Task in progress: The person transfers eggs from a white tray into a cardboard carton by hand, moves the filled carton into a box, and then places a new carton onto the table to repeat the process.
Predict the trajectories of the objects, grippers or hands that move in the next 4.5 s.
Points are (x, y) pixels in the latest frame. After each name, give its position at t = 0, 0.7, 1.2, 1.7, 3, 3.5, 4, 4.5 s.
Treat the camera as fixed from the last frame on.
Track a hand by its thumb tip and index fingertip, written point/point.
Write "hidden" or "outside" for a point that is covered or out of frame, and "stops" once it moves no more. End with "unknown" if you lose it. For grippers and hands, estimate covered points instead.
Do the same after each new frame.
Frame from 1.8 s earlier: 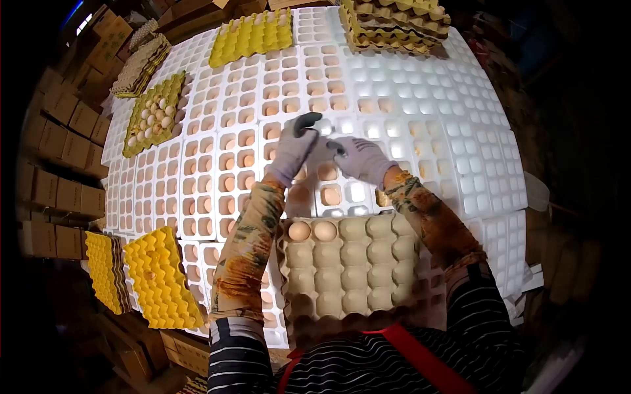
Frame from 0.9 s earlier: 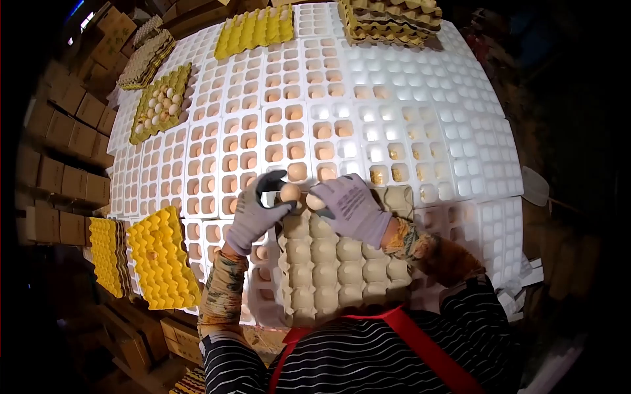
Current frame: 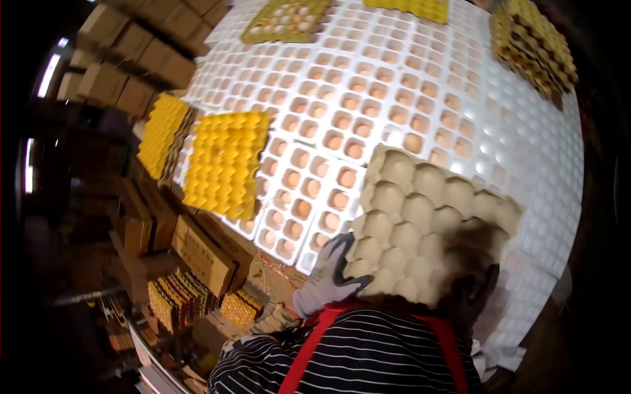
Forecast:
grey-brown pulp egg tray: (429, 231) (223, 163) (214, 170) stops
brown egg: hidden (330, 280) (331, 291) (332, 301) (407, 293) hidden hidden hidden
brown egg: hidden (367, 275) (367, 275) (367, 275) (404, 264) (491, 298) (480, 306) (480, 306)
brown egg: hidden hidden (384, 291) (386, 290) (504, 301) (501, 290) stops
brown egg: hidden (379, 284) hidden hidden (508, 318) (507, 309) (496, 319) (496, 319)
left hand: (363, 282)/(349, 239) (166, 176)/(157, 166) (339, 292)/(351, 276) (338, 284)/(345, 277) (411, 294)/(418, 271) (487, 331)/(500, 316) (473, 348)/(492, 336) (419, 323)/(425, 320)
right hand: (463, 285)/(492, 265) (360, 313)/(366, 290) (390, 285)/(396, 271) (385, 304)/(396, 292) (505, 316)/(514, 312) (511, 318)/(522, 305) (512, 329)/(521, 319) (429, 324)/(438, 316)

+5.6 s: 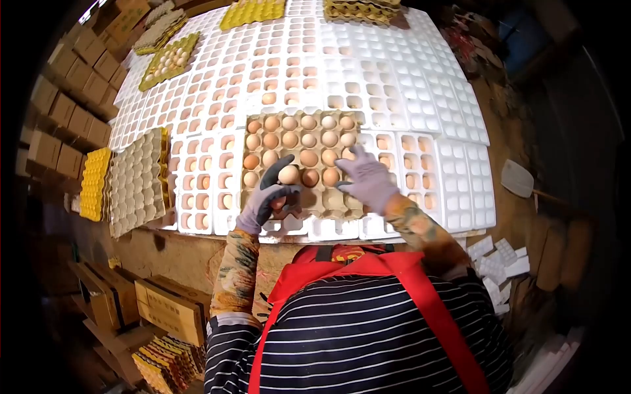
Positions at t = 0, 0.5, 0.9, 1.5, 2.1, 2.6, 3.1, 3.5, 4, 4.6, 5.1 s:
brown egg: (279, 202) (378, 211) (442, 215) (427, 219) hidden hidden hidden hidden hidden hidden hidden
brown egg: (289, 175) (330, 193) (360, 206) (397, 221) hidden hidden hidden hidden hidden hidden hidden
brown egg: (330, 176) (330, 176) (330, 176) (330, 176) (330, 176) (373, 157) hidden hidden hidden hidden hidden
brown egg: (329, 157) (329, 157) (329, 157) (329, 157) (329, 157) (329, 157) (330, 157) (331, 157) (381, 157) (435, 160) hidden
brown egg: (349, 154) (349, 154) (349, 154) (349, 154) (349, 154) (349, 154) (349, 156) (349, 159) (414, 163) (472, 170) hidden
left hand: (290, 189)/(295, 166) (309, 184)/(315, 166) (440, 225)/(445, 203) (406, 228)/(401, 208) (304, 200)/(295, 180) (307, 173)/(308, 147) (332, 169)/(328, 148) (331, 164)/(330, 139) (330, 143)/(333, 128) (442, 167)/(441, 149) (456, 153)/(454, 141)
right hand: (338, 182)/(335, 166) (387, 175)/(394, 159) (466, 186)/(467, 172) (456, 204)/(455, 187) (352, 195)/(348, 171) (380, 144)/(365, 145) (354, 171)/(354, 159) (352, 165)/(350, 143) (352, 137)/(349, 131) (477, 171)/(480, 169) (478, 147)/(481, 135)

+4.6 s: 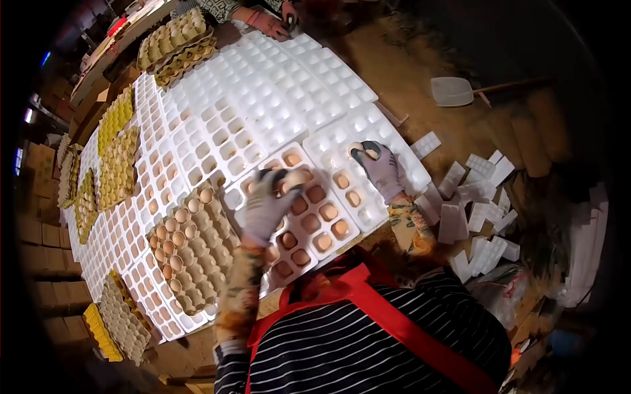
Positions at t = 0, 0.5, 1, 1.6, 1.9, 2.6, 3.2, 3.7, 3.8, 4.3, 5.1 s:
brown egg: hidden hidden hidden hidden (146, 271) (137, 273) (129, 274) (148, 276) (154, 276) (175, 278) (271, 197)
brown egg: (168, 248) (168, 248) (168, 248) (168, 248) (168, 248) (148, 254) (130, 260) (145, 259) (149, 259) (166, 258) (285, 190)
pale egg: (188, 233) (188, 233) (188, 233) (188, 233) (180, 236) (129, 201) hidden hidden hidden hidden hidden
pale egg: (170, 225) (170, 225) (170, 225) (170, 225) (170, 225) (170, 225) (170, 224) (181, 218) (198, 209) (275, 174) (389, 131)
brown egg: (178, 239) (178, 239) (178, 239) (178, 239) (178, 239) (178, 239) (178, 239) (178, 239) (177, 239) (255, 199) (400, 133)
left hand: (296, 191)/(284, 173) (327, 145)/(321, 132) (368, 156)/(363, 136) (181, 261)/(167, 261) (133, 276)/(135, 264) (158, 259)/(156, 253) (120, 273)/(119, 252) (156, 246)/(151, 232) (151, 244)/(144, 234) (170, 278)/(163, 259) (283, 200)/(273, 181)
right hand: (355, 153)/(363, 145) (349, 120)/(346, 104) (371, 130)/(381, 112) (214, 225)/(206, 203) (178, 240)/(172, 229) (126, 198)/(126, 198) (150, 233)/(150, 221) (155, 224)/(156, 222) (170, 249)/(166, 238) (164, 227)/(157, 213) (388, 136)/(399, 124)

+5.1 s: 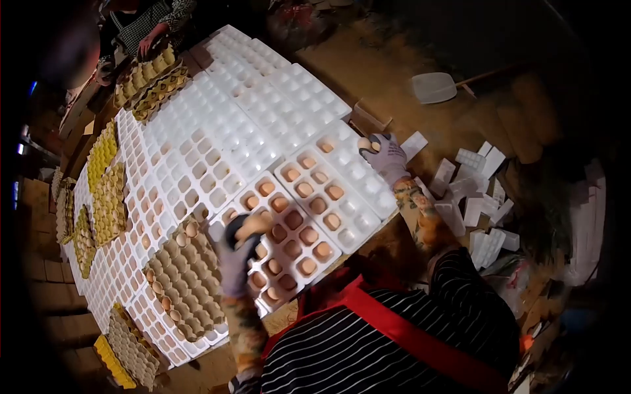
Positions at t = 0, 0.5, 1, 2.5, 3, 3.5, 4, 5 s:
left hand: (255, 235)/(245, 217) (369, 169)/(366, 154) (386, 188)/(383, 169) (155, 309)/(152, 305) (162, 313)/(156, 304) (151, 304)/(139, 293) (140, 304)/(134, 299) (357, 211)/(349, 199)
right hand: (362, 152)/(372, 137) (372, 142)/(367, 129) (377, 139)/(380, 125) (186, 241)/(176, 233) (146, 275)/(142, 265) (134, 281)/(139, 272) (143, 283)/(141, 271) (398, 183)/(398, 169)

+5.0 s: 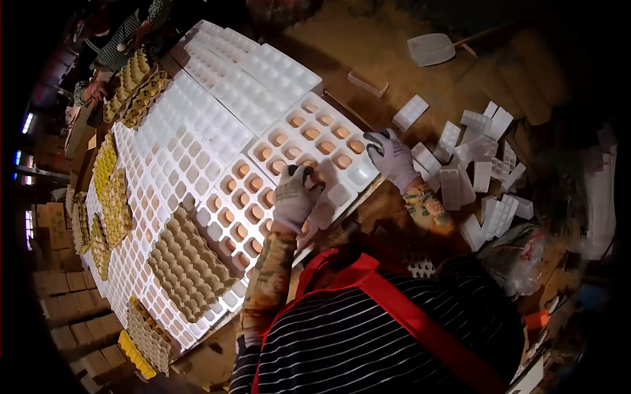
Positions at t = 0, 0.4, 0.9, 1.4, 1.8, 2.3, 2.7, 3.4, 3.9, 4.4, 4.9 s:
grey-brown pulp egg tray: (148, 335) (148, 335) (148, 335) (148, 335) (150, 338) (153, 342) (150, 341) (135, 354) (135, 363) (136, 378) (136, 378)
grey-brown pulp egg tray: (189, 264) (189, 264) (189, 264) (180, 275) (143, 345) (147, 345) (145, 343) (132, 356) (133, 365) (135, 382) (135, 382)
stack of empty yellow egg trays: (154, 318) (154, 318) (154, 318) (154, 318) (156, 327) (158, 337) (158, 335) (145, 341) (145, 355) hidden hidden
left hand: (320, 185)/(311, 173) (353, 194)/(343, 174) (281, 226)/(256, 207) (173, 323)/(171, 322) (176, 370)/(175, 372) (164, 379)/(167, 376) (153, 368)/(157, 369) (144, 379)/(146, 377) (145, 383)/(144, 381) outside outside
right hand: (368, 150)/(368, 135) (364, 157)/(358, 137) (322, 185)/(312, 172) (205, 270)/(201, 259) (119, 322)/(115, 318) (144, 339)/(134, 321) (143, 341)/(134, 325) (135, 356)/(126, 343) (138, 367)/(130, 355) outside outside

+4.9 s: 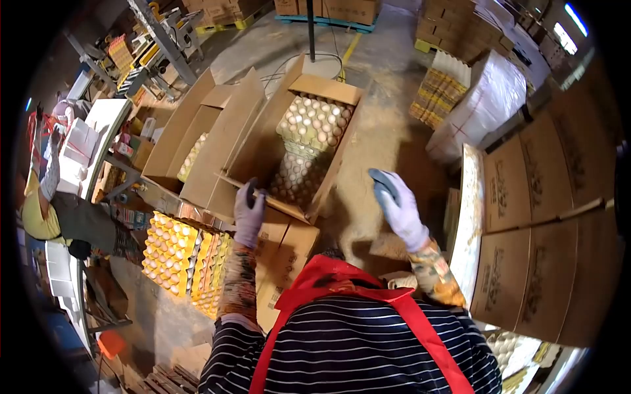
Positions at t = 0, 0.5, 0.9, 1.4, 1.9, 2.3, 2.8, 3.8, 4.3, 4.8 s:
stack of yellow-green trays full of eggs: (315, 122) (315, 122) (315, 122) (312, 124) (309, 157) (307, 168) (307, 167) (267, 101) (213, 324) outside
left hand: (260, 193)/(254, 180) (288, 185)/(283, 171) (288, 174)/(284, 161) (293, 103)/(287, 100) (287, 109)/(287, 115) (280, 117)/(280, 123) (277, 123)/(276, 128) (229, 127)/(218, 119) outside outside
right hand: (378, 192)/(375, 172) (295, 126)/(299, 119) (292, 121)/(290, 113) (320, 111)/(332, 105) (353, 130)/(348, 138) (353, 136)/(348, 144) (350, 137)/(348, 145) (283, 239)/(285, 245) (337, 381)/(338, 376) outside

